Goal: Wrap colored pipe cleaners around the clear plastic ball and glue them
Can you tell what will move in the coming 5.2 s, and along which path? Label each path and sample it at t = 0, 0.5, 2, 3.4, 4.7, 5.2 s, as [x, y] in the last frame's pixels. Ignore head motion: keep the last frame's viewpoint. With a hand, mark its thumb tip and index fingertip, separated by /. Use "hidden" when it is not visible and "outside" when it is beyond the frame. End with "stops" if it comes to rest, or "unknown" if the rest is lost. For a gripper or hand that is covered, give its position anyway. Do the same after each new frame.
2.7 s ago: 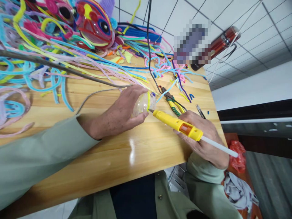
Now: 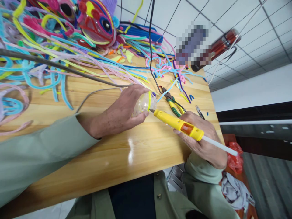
yellow hot glue gun: [179, 125] [180, 125] [187, 121] [179, 121] [179, 88] [170, 89]
left hand: [144, 112]/[153, 93] [144, 112]/[153, 93] [143, 110]/[150, 91] [143, 111]/[151, 91] [145, 105]/[143, 85] [147, 109]/[146, 89]
right hand: [174, 130]/[177, 131] [173, 131]/[176, 131] [176, 127]/[177, 128] [171, 128]/[177, 129] [164, 97]/[164, 94] [150, 100]/[158, 99]

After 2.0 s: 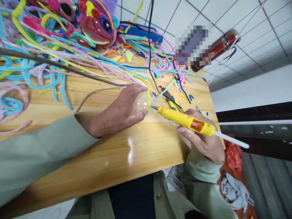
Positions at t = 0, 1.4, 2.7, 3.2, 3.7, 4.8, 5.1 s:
yellow hot glue gun: [187, 121] [179, 121] [183, 88] [174, 89] [176, 89] [175, 89] [174, 89]
light blue pipe cleaner: [164, 92] [164, 92] [160, 91] hidden hidden [153, 115] [153, 115]
left hand: [143, 110]/[150, 91] [143, 111]/[151, 91] [145, 105]/[143, 85] [147, 109]/[146, 89] [146, 117]/[149, 87] [149, 112]/[149, 89] [148, 109]/[148, 89]
right hand: [176, 127]/[177, 128] [171, 128]/[177, 129] [164, 97]/[164, 94] [150, 100]/[158, 99] [154, 97]/[158, 94] [159, 96]/[160, 94] [157, 95]/[159, 93]

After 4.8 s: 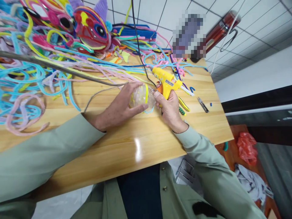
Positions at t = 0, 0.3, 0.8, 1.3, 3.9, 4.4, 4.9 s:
clear plastic ball with yellow band: [144, 97] [143, 97] [142, 94] [142, 94] [136, 86] hidden hidden
yellow hot glue gun: [167, 82] [167, 81] [180, 77] [189, 71] [201, 82] stops
light blue pipe cleaner: [152, 109] [152, 110] [156, 92] [157, 91] [145, 95] [146, 96] [148, 95]
left hand: [147, 107]/[145, 85] [146, 104]/[145, 86] [145, 95]/[139, 84] [144, 96]/[138, 83] [130, 76]/[131, 69] unknown
right hand: [154, 90]/[157, 88] [153, 90]/[156, 88] [165, 86]/[169, 83] [179, 80]/[176, 80] [144, 97]/[138, 97] [144, 98]/[140, 97] [146, 98]/[141, 97]

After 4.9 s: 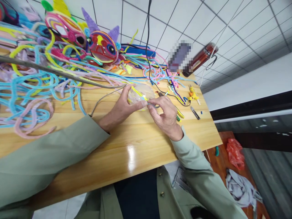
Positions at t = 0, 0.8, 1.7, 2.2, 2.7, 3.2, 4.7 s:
clear plastic ball with yellow band: hidden [141, 96] [140, 91] [147, 94] [155, 97] [160, 99] [159, 106]
light blue pipe cleaner: [151, 103] [154, 105] [160, 92] [167, 87] [173, 89] [174, 86] [173, 99]
right hand: [149, 105]/[145, 104] [149, 104]/[149, 106] [156, 97]/[153, 97] [155, 109]/[153, 90] [162, 108]/[159, 93] [169, 107]/[163, 91] [170, 109]/[161, 98]

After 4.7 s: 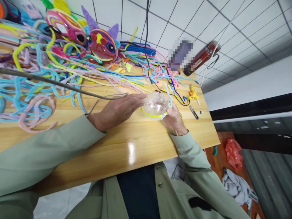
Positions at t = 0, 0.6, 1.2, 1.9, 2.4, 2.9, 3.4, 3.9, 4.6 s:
clear plastic ball with yellow band: [156, 105] [154, 106] [156, 107] [155, 108] [155, 108] [152, 112] [151, 115] stops
left hand: [140, 105]/[144, 107] [139, 105]/[143, 105] [137, 97]/[141, 96] [140, 103]/[140, 105] [139, 102]/[138, 104] [138, 104]/[139, 108] [137, 107]/[140, 112] [138, 108]/[140, 112] [138, 108]/[136, 113]
right hand: [166, 109]/[159, 97] [162, 110]/[157, 93] [168, 109]/[159, 95] [164, 112]/[159, 97] [163, 114]/[159, 95] [160, 119]/[154, 102] [158, 124]/[155, 105] [156, 125]/[155, 105] [159, 122]/[157, 105]

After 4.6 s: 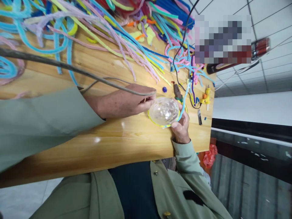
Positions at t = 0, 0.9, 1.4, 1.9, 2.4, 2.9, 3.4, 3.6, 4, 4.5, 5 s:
light blue pipe cleaner: [185, 97] [188, 98] [187, 98] [186, 96] [187, 96] [189, 95] [189, 96] [196, 99] stops
left hand: [151, 100]/[147, 106] [150, 101]/[147, 107] [149, 104]/[145, 108] [143, 85]/[146, 87] [144, 82]/[143, 86] [154, 84]/[145, 85] [149, 83]/[150, 87] [146, 96]/[146, 101] [144, 97]/[131, 103] unknown
right hand: [171, 124]/[170, 101] [170, 126]/[170, 99] [170, 126]/[169, 100] [168, 129]/[171, 101] [168, 129]/[171, 102] [168, 129]/[170, 102] [167, 131]/[169, 102] [163, 134]/[169, 102] [167, 134]/[173, 101] [161, 137]/[170, 103] [156, 139]/[169, 104]

